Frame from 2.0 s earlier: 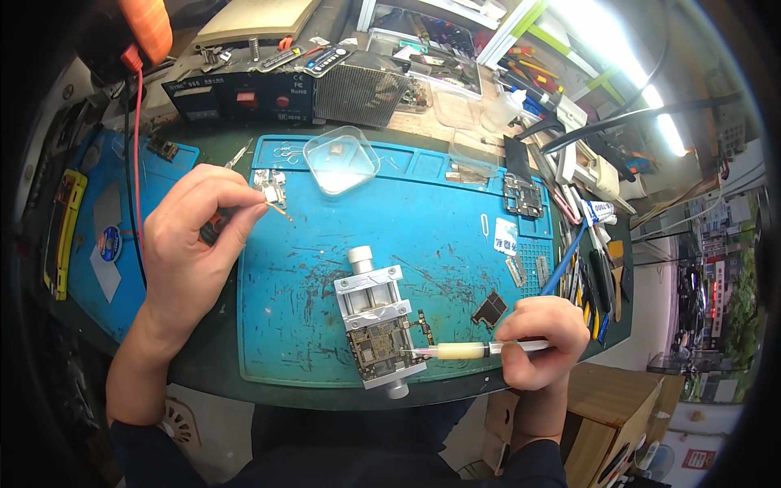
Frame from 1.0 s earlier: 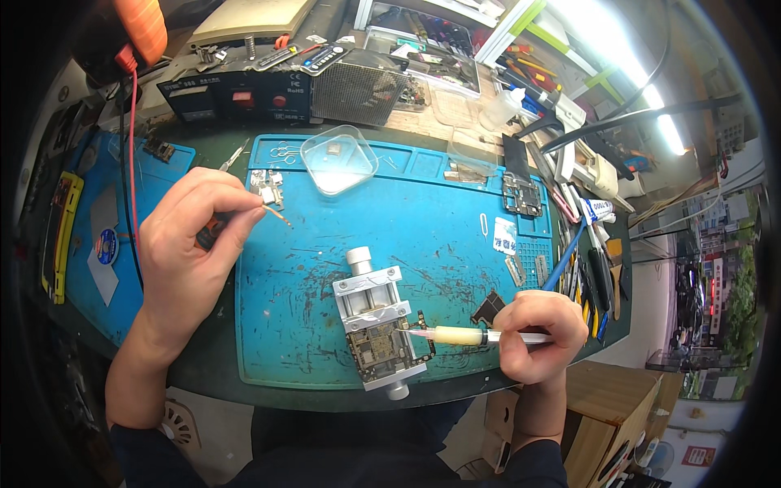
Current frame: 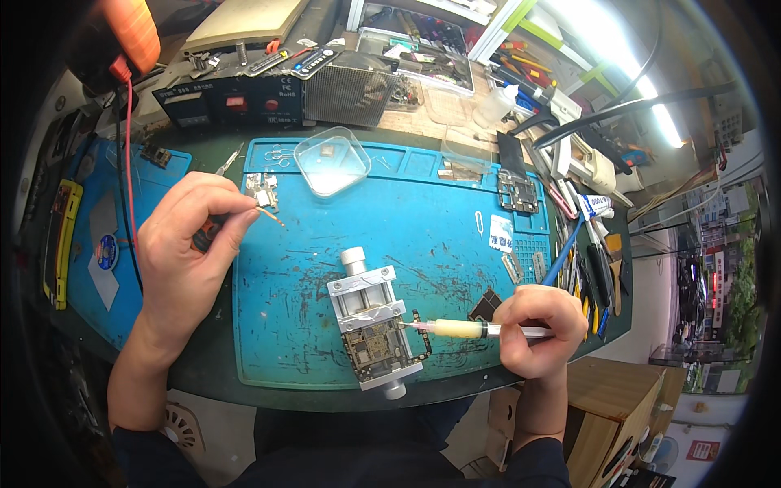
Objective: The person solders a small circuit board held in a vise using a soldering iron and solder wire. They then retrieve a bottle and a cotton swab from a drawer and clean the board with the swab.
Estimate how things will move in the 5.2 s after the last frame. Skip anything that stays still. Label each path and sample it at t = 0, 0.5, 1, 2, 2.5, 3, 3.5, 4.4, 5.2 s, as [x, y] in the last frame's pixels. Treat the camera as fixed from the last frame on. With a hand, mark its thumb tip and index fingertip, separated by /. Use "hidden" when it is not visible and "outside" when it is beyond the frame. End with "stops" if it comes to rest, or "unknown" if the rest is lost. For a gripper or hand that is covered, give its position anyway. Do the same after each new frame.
flux syringe: [476, 329] [464, 205] [446, 196] stops
spool of copper solder wick: [207, 238] [207, 240] [220, 251] [252, 348] [271, 367] [305, 382] stops
blue and yellow soldering iron: hidden hidden hidden hidden [697, 197] [565, 362] [498, 383] [482, 407] [473, 412]
right hand: [505, 319]/[508, 316] [489, 247]/[485, 229] [630, 23]/[619, 7] unknown

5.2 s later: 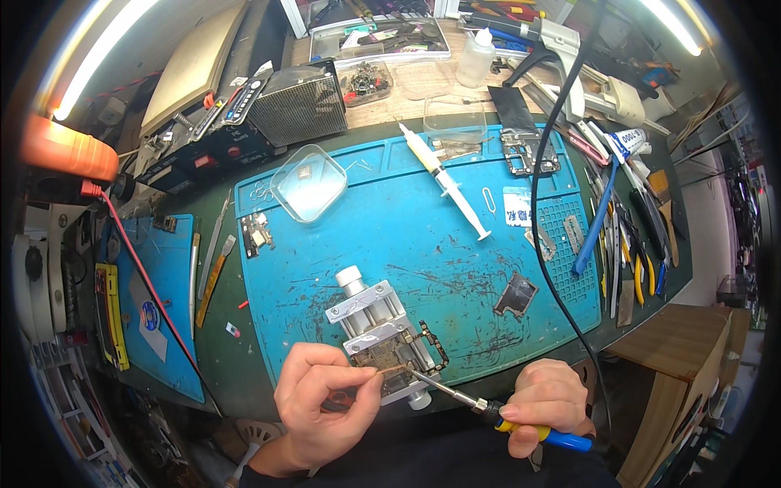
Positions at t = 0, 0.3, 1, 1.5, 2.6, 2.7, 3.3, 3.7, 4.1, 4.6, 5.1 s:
left hand: [375, 380]/[365, 376] [376, 380]/[367, 376] [375, 386]/[368, 379] [376, 385]/[369, 378] [373, 376]/[366, 370] [374, 376]/[366, 370] [370, 374]/[361, 369] [371, 375]/[362, 370] [371, 376]/[363, 369] [370, 372]/[361, 363] [368, 369]/[359, 359]
right hand: [510, 432]/[504, 410] [508, 428]/[503, 408] [511, 421]/[504, 408] [514, 423]/[508, 406] [518, 414]/[510, 399] [518, 414]/[510, 399] [515, 414]/[506, 398] [514, 413]/[505, 398] [516, 412]/[506, 397] [513, 412]/[503, 396] [509, 414]/[501, 393]

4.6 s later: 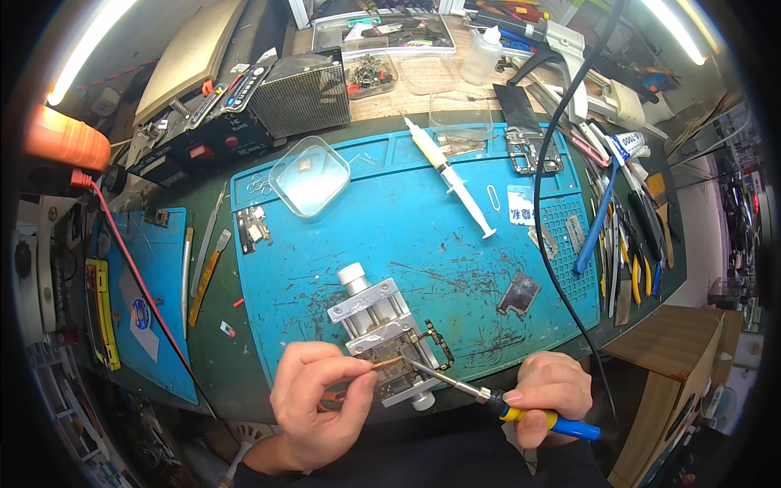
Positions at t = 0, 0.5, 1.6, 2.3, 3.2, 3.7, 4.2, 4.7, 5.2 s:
spool of copper solder wick: [333, 396] [331, 394] [333, 391] [336, 387] [328, 392] [333, 390] [333, 384] stops
left hand: [371, 373]/[362, 364] [369, 369]/[360, 360] [373, 365]/[361, 352] [371, 371]/[326, 332] [362, 377]/[298, 327] [367, 374]/[303, 321] [370, 372]/[304, 317] [367, 372]/[296, 314] [366, 369]/[292, 309]

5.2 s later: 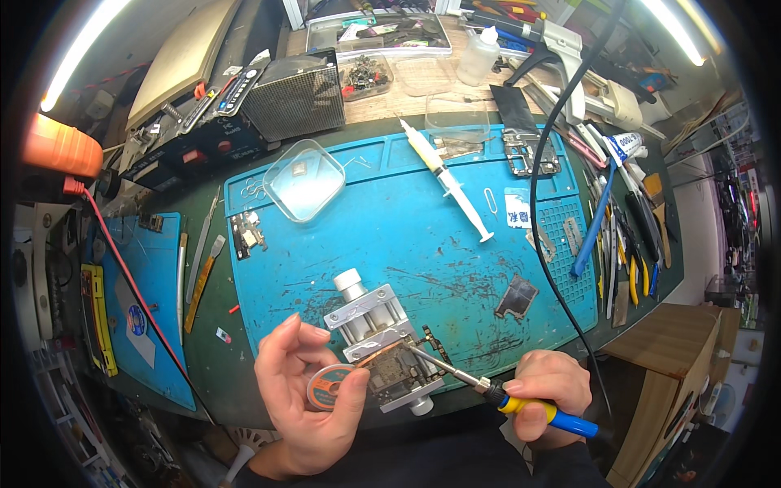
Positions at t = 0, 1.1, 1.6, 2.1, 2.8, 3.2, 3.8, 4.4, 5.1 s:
spool of copper solder wick: [330, 387] [333, 396] [330, 399] [327, 404] [330, 410] stops
blue and yellow soldering iron: [504, 399] [508, 404] [505, 406] [503, 407] [508, 412] stops
left hand: [363, 375]/[288, 316] [364, 380]/[287, 321] [361, 383]/[283, 323] [356, 387]/[282, 326] [360, 392]/[291, 329] [364, 397]/[292, 329] [358, 398]/[291, 335] [361, 399]/[297, 337] [359, 400]/[291, 332]
right hand: [514, 407]/[508, 385] [519, 409]/[512, 390] [517, 413]/[508, 392] [515, 414]/[505, 393] [521, 413]/[511, 397] stops

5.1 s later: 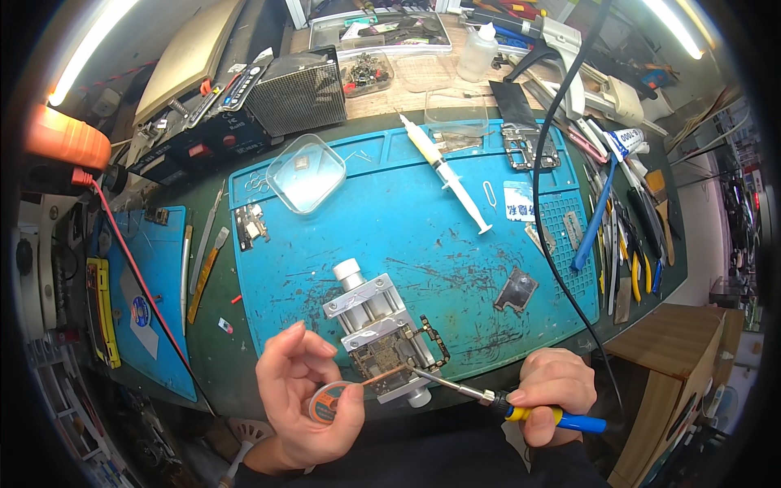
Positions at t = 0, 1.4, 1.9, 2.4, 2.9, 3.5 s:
left hand: [358, 391]/[292, 321] [354, 388]/[292, 325] [347, 390]/[281, 329] [348, 389]/[284, 329] [344, 395]/[278, 335] [342, 397]/[275, 339]

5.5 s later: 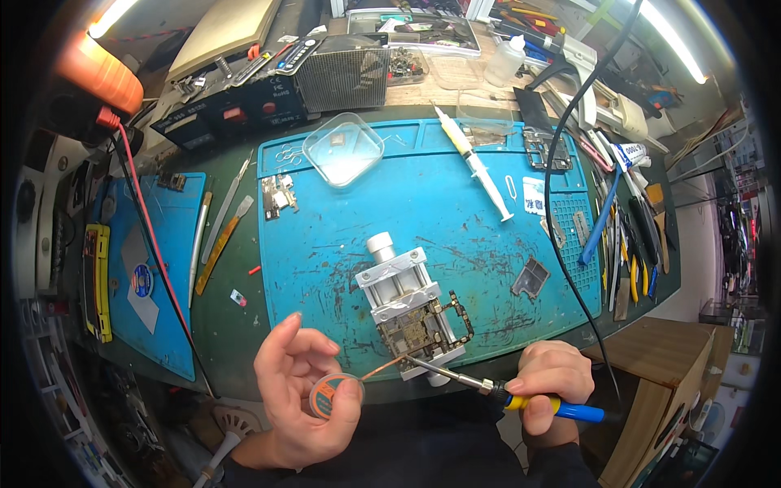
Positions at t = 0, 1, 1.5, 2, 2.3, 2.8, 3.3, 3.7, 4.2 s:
spool of copper solder wick: [333, 396] [327, 395] [327, 390] [317, 393] [254, 332] [309, 231] outside outside outside
blue and yellow soldering iron: [508, 396] [501, 399] [502, 397] [506, 398] [540, 374] [507, 333] [587, 327] [595, 327] hidden
metal vise with circuit board: [408, 310] [408, 310] [408, 310] [408, 310] [408, 310] [418, 309] [463, 483] stops
left hand: [351, 382]/[287, 316] [341, 381]/[272, 315] [344, 378]/[272, 311] [328, 378]/[257, 312] [245, 326]/[239, 269] [308, 205]/[306, 166] outside/[357, 345] [609, 453]/[609, 343] [589, 424]/[592, 353]
right hand: [522, 397]/[513, 384] [514, 403]/[505, 388] [515, 401]/[506, 384] [523, 414]/[513, 385] [490, 424]/[523, 380] [455, 351]/[481, 342] [530, 352]/[558, 336] [547, 366]/[564, 342] [489, 337]/[530, 327]

